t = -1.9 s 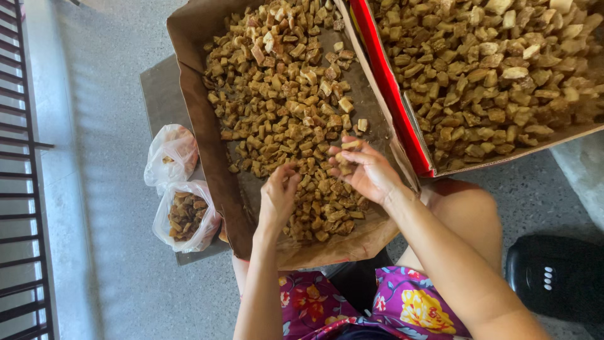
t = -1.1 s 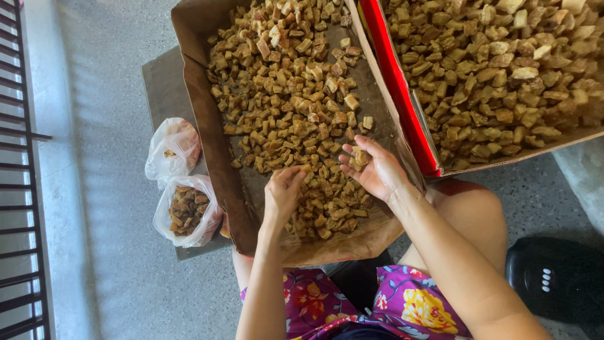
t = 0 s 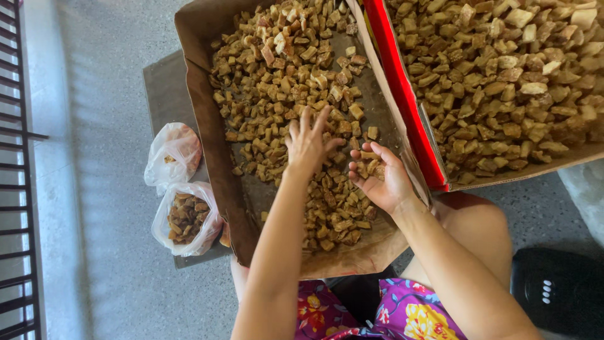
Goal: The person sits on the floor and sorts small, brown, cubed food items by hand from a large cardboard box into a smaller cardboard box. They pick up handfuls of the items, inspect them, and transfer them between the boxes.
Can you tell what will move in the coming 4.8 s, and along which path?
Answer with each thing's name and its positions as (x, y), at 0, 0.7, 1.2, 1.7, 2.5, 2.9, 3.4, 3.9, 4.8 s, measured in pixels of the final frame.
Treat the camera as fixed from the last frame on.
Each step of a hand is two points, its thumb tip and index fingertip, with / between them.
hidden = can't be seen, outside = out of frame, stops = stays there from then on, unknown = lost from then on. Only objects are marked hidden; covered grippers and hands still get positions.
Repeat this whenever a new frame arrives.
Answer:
handful of brown food cubes: (370, 165) (349, 177) (349, 175) (344, 185) (355, 173) (358, 183) (353, 178) (349, 182) (346, 177)
left hand: (338, 142)/(325, 109) (350, 171)/(339, 167) (337, 190)/(329, 180) (332, 188)/(330, 178) (364, 179)/(353, 155) (348, 165)/(351, 149) (313, 166)/(320, 153) (321, 164)/(326, 148) (325, 183)/(325, 169)
right hand: (376, 145)/(368, 148) (367, 150)/(340, 155) (355, 153)/(340, 154) (349, 163)/(338, 162) (372, 149)/(341, 155) (374, 142)/(345, 153) (369, 147)/(343, 152) (350, 156)/(336, 155) (357, 155)/(342, 156)

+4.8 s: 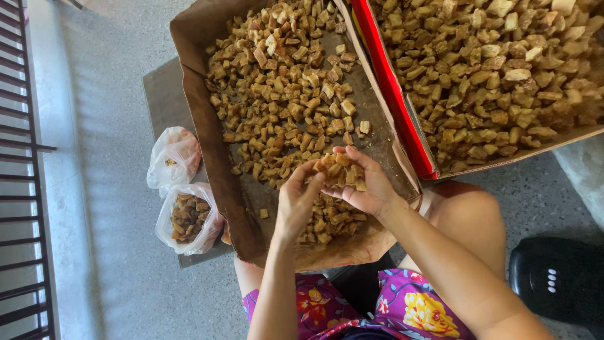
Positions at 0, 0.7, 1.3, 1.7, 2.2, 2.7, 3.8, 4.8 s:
handful of brown food cubes: (341, 171) (350, 168) (360, 162) (364, 161) (364, 160) (353, 169) (352, 167) outside
left hand: (320, 176)/(320, 163) (354, 177)/(347, 167) (313, 187)/(323, 167) (318, 147)/(309, 121) (293, 156)/(299, 147) (319, 149)/(325, 149) (320, 176)/(325, 160) (290, 178)/(292, 170)
right hand: (351, 149)/(337, 150) (353, 153)/(344, 147) (386, 137)/(359, 138) (389, 135)/(363, 134) (390, 133)/(361, 133) (377, 136)/(342, 143) (373, 138)/(351, 138) outside

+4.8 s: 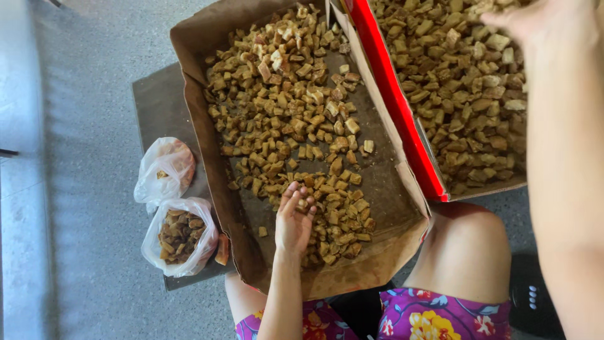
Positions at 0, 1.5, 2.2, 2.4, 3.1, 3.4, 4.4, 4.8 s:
handful of brown food cubes: hidden (354, 192) (350, 192) (351, 187) (354, 190) (369, 177) stops
left hand: (295, 193)/(296, 184) (336, 170)/(340, 167) (287, 162)/(319, 157) (269, 179)/(283, 174) (345, 196)/(341, 174) (299, 179)/(293, 163) (318, 193)/(308, 177) (309, 194)/(304, 179)
right hand: outside (364, 168)/(341, 173) (370, 166)/(343, 171) (372, 164)/(344, 169) (376, 167)/(347, 168) (390, 155)/(366, 157) (398, 150)/(368, 151) (398, 151)/(369, 151)

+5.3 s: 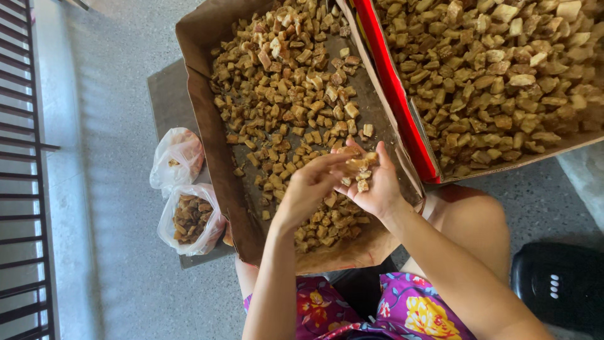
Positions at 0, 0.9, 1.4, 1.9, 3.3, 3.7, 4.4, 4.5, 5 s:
handful of brown food cubes: (360, 169) (355, 170) (352, 167) (351, 168) (361, 163) (353, 172) (494, 56) (551, 19) hidden
left hand: (337, 178)/(344, 158) (331, 166)/(336, 151) (321, 166)/(322, 156) (316, 168)/(320, 158) (362, 192)/(362, 171) (326, 175)/(328, 151) (290, 190)/(286, 178) (292, 189)/(288, 177) (277, 160)/(270, 148)
right hand: (382, 143)/(349, 142) (380, 141)/(345, 140) (380, 139)/(343, 143) (380, 140)/(342, 144) (387, 138)/(358, 140) (372, 143)/(349, 144) (525, 13)/(507, 24) outside (392, 118)/(392, 110)

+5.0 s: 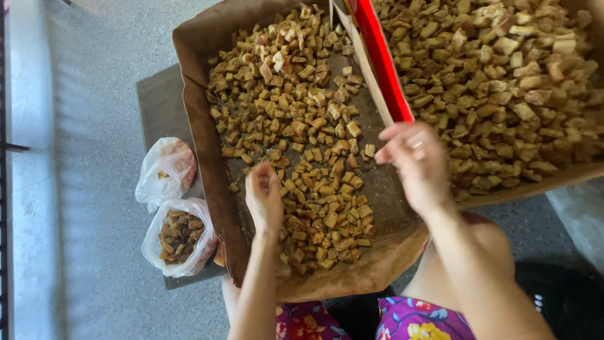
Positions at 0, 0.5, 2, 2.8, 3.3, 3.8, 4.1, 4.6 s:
handful of brown food cubes: hidden hidden (341, 196) (357, 184) (355, 183) (346, 192) (350, 192) (353, 200)
left hand: (276, 176)/(269, 163) (327, 123)/(303, 94) (330, 178)/(347, 165) (311, 205)/(305, 188) (295, 204)/(298, 189) (312, 196)/(317, 178) (334, 181)/(347, 175) (346, 179)/(349, 181)
right hand: (397, 142)/(397, 134) (368, 163)/(367, 155) (356, 166)/(334, 178) (359, 167)/(358, 158) (368, 161)/(346, 159) (360, 165)/(340, 169) (366, 162)/(340, 168) (351, 170)/(335, 177)

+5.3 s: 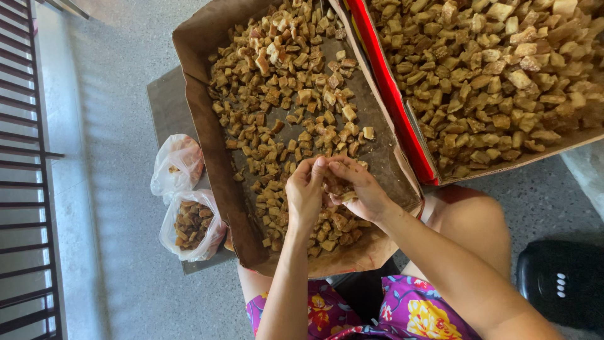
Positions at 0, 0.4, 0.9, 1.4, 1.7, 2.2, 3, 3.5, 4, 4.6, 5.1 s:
handful of brown food cubes: (338, 187) (337, 185) (348, 174) (391, 146) (505, 78) hidden hidden hidden hidden hidden hidden
handful of brown food cubes: hidden hidden hidden hidden hidden hidden (355, 170) (352, 172) (351, 183) (359, 178) (359, 181)
left hand: (319, 158)/(326, 167) (301, 157)/(322, 166) (326, 171)/(327, 156) (329, 219)/(321, 199) (336, 225)/(332, 203) (333, 224)/(331, 212) (323, 220)/(303, 197) (310, 202)/(311, 192) (311, 187)/(311, 175) (318, 214)/(319, 198) (336, 183)/(336, 155)
right hand: (336, 164)/(328, 167) (340, 166)/(328, 167) (362, 147)/(343, 147) (416, 110)/(397, 129) (522, 49)/(539, 40) (346, 167)/(344, 159) (362, 157)/(357, 156) (363, 155)/(352, 157) (360, 156)/(341, 160) (370, 152)/(352, 156) (370, 151)/(351, 159)

